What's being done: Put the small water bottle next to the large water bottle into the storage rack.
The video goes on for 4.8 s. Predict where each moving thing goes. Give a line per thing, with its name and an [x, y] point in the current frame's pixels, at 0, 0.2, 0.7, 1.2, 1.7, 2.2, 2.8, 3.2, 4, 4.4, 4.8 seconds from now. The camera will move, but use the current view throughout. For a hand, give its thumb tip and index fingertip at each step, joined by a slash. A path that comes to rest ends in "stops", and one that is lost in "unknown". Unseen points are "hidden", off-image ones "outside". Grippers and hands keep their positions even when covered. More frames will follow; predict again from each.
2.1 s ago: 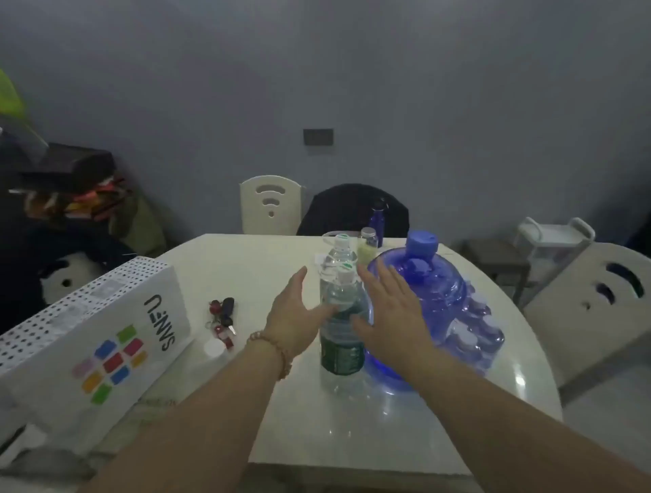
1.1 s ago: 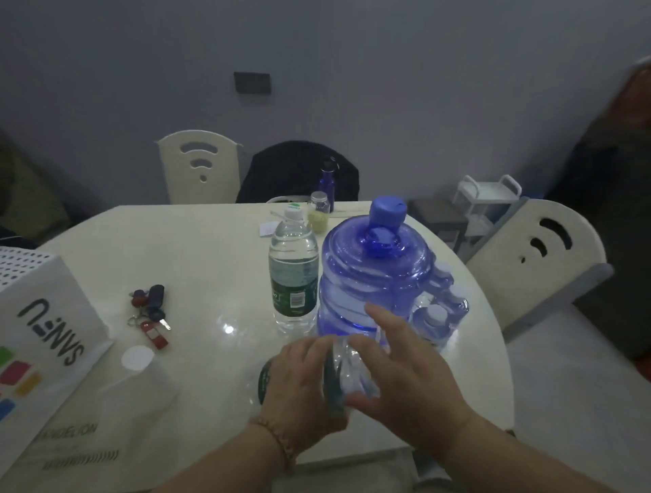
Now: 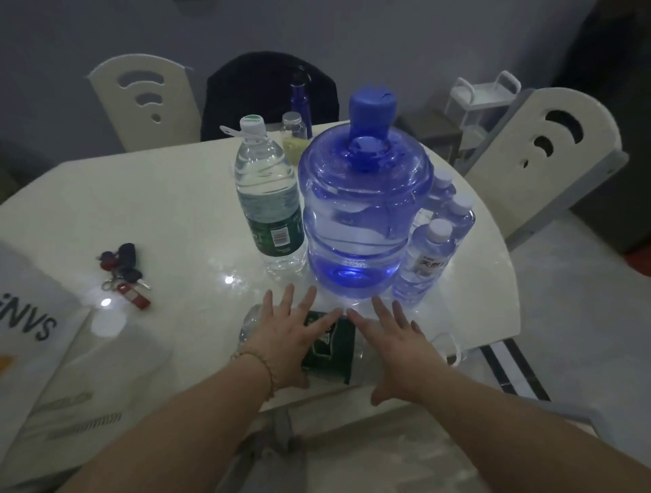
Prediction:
large clear water bottle with green label: [334, 346] [334, 344] [471, 334] outside outside outside [599, 89] [559, 77] [506, 92] [500, 97] [498, 99]
left hand: [315, 377]/[340, 303] [312, 371]/[339, 304] [435, 364]/[473, 291] outside outside outside [597, 86]/[611, 60] [559, 71]/[571, 50] [499, 78]/[516, 71] [489, 84]/[510, 78] [490, 85]/[510, 77]
right hand: [363, 396]/[350, 304] [371, 389]/[352, 306] [517, 396]/[504, 294] outside outside outside [639, 85]/[636, 48] [587, 70]/[586, 44] [518, 79]/[527, 65] [504, 85]/[519, 72] [502, 86]/[519, 69]

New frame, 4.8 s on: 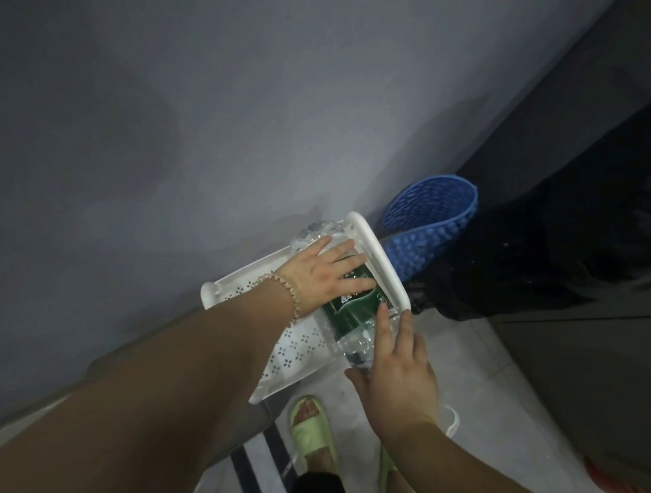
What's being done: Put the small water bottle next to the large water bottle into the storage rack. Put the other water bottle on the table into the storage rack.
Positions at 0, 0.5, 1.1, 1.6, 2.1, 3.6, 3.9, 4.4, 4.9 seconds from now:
large clear water bottle with green label: [353, 308] [356, 303] [308, 328] stops
left hand: [319, 283]/[375, 277] [353, 361]/[348, 288] outside unknown
right hand: [342, 361]/[394, 304] [357, 364]/[402, 295] outside unknown

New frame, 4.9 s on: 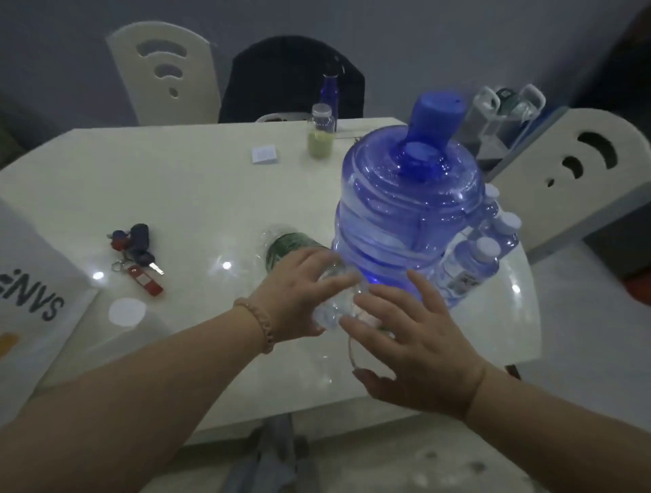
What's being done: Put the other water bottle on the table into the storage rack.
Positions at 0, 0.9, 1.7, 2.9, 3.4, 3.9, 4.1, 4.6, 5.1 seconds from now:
large clear water bottle with green label: [317, 276] [322, 320] [354, 348] outside outside outside [645, 85] [593, 76] [555, 82]
left hand: [336, 319]/[357, 268] [292, 351]/[321, 275] [322, 369]/[336, 307] outside outside outside [622, 96]/[642, 68] [573, 85]/[590, 66] [537, 85]/[556, 77]
right hand: [355, 360]/[343, 310] [347, 369]/[353, 293] [390, 399]/[381, 315] outside outside outside outside [600, 92]/[605, 68] [555, 95]/[565, 84]

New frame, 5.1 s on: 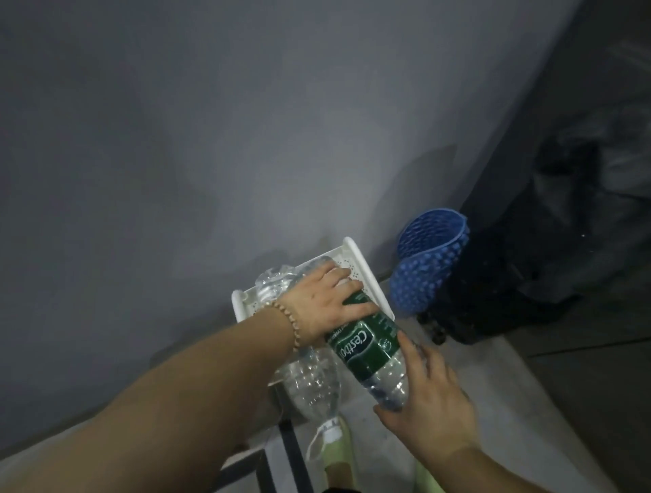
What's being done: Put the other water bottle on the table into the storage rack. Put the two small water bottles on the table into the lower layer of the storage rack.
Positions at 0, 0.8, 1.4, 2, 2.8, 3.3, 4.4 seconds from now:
large clear water bottle with green label: [366, 344] [349, 314] [347, 311] [349, 317] stops
left hand: [327, 338]/[375, 300] [317, 298]/[363, 279] [317, 306]/[347, 265] [374, 488]/[366, 423] unknown
right hand: [368, 414]/[401, 332] [335, 350]/[372, 301] [336, 344]/[368, 295] outside/[394, 426] unknown

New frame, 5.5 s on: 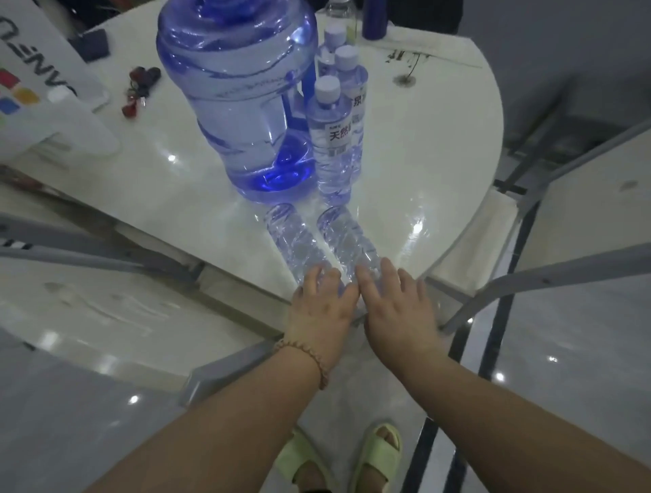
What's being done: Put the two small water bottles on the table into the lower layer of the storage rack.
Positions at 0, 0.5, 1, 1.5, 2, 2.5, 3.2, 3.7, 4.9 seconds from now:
small clear water bottle with white cap: [302, 252] [300, 246] [305, 244] [451, 294] outside outside outside outside outside
small clear water bottle with white cap: [353, 252] [347, 249] [354, 254] [506, 319] outside outside outside outside outside
left hand: [337, 316]/[346, 292] [349, 298]/[323, 252] [343, 284]/[339, 253] [487, 375]/[500, 301] outside outside outside outside outside
right hand: [373, 312]/[364, 264] [351, 309]/[341, 265] [363, 321]/[345, 269] [498, 411]/[506, 337] outside outside outside outside outside

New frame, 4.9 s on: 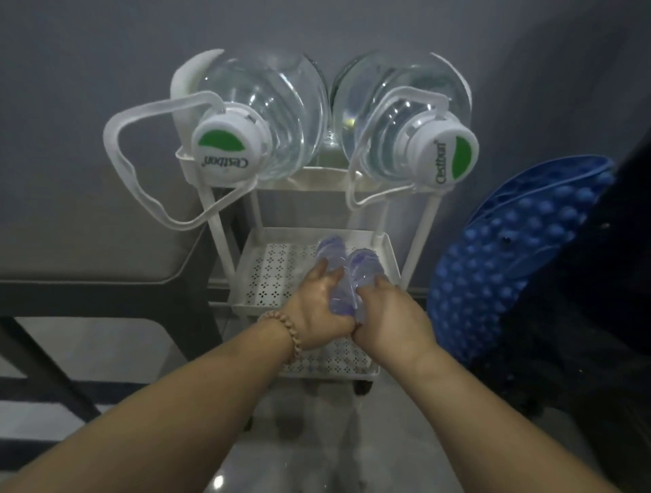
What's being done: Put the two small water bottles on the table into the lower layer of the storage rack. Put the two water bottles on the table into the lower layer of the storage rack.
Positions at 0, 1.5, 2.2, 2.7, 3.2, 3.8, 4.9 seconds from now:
small clear water bottle with white cap: [334, 272] [341, 261] outside hidden hidden hidden hidden
small clear water bottle with white cap: [364, 280] [374, 263] [380, 4] hidden hidden hidden hidden
left hand: [358, 315]/[357, 272] [350, 313]/[353, 260] unknown
right hand: [358, 312]/[358, 293] [354, 326]/[363, 276] unknown

